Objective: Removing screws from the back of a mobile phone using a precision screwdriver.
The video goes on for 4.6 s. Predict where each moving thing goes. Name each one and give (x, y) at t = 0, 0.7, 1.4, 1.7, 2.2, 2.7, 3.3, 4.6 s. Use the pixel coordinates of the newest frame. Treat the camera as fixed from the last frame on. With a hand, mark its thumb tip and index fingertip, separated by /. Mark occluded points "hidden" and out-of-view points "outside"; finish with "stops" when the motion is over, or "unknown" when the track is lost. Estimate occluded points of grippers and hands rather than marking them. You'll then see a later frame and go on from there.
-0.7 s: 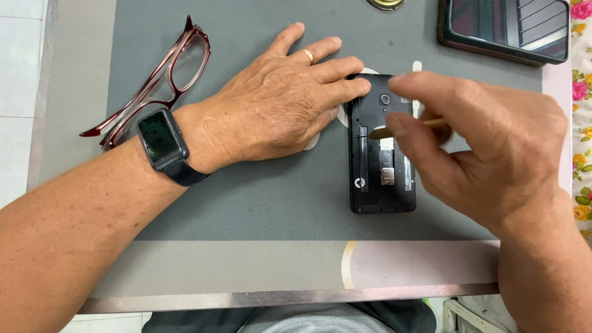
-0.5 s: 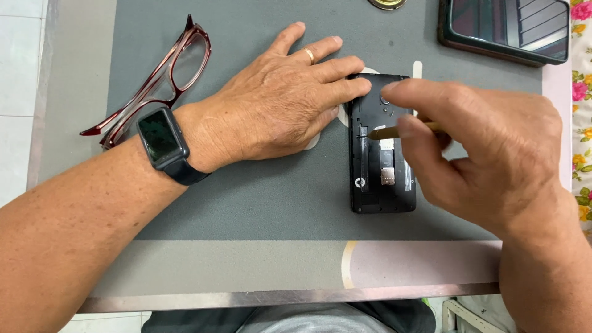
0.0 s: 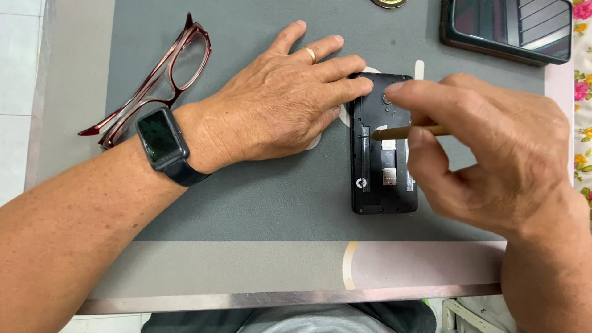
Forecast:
gold precision screwdriver: (403, 133) (399, 133) (407, 131) (421, 124) (420, 128) (416, 131) stops
right hand: (431, 120)/(397, 93) (416, 99)/(409, 96) (432, 122)/(403, 96) (408, 116)/(408, 73) (406, 117)/(404, 89) (413, 126)/(398, 96) (401, 119)/(393, 102) (403, 123)/(409, 89)

